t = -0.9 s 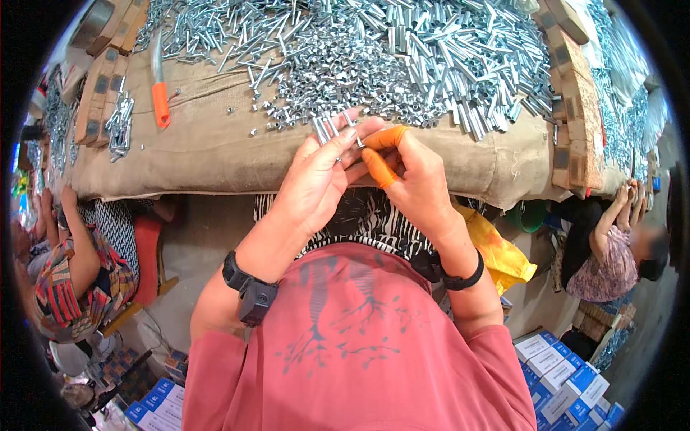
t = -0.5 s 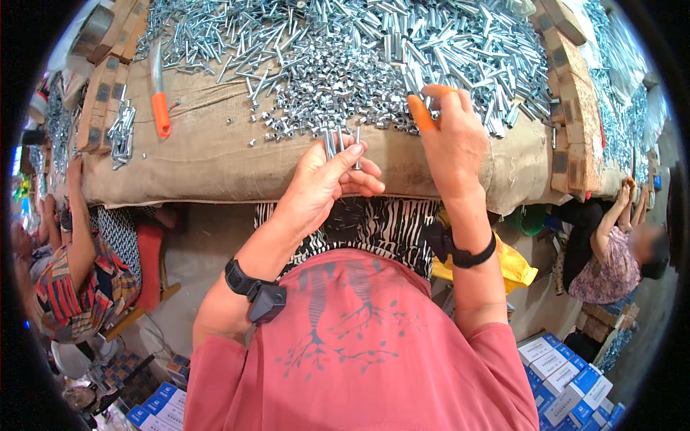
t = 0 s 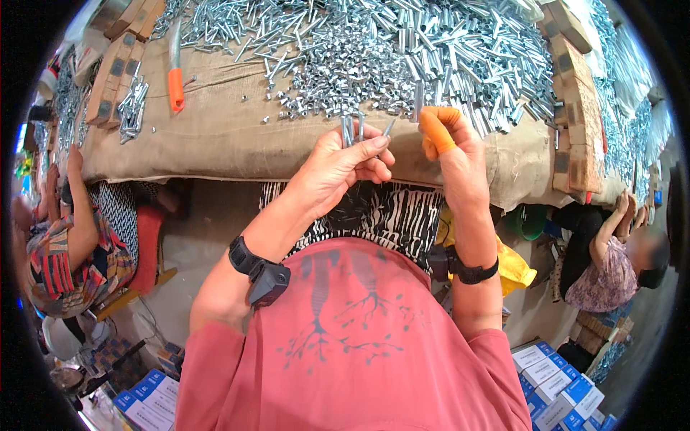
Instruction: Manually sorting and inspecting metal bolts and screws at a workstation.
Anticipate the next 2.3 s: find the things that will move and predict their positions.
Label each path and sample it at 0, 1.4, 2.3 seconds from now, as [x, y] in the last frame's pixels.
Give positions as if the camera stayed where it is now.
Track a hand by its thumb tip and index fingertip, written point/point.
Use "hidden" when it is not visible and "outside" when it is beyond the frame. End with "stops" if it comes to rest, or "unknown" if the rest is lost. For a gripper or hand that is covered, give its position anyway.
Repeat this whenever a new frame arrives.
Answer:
bunch of sleeved metal bolts: [351, 130] [326, 132] [328, 140]
thin metal bolt: [386, 131] [364, 130] [366, 137]
metal sleeve tube: [418, 100] [361, 134] [363, 142]
left hand: [380, 137]/[381, 141] [352, 139]/[359, 137] [356, 145]/[360, 150]
right hand: [426, 119]/[423, 116] [389, 116]/[388, 106] [394, 127]/[396, 111]

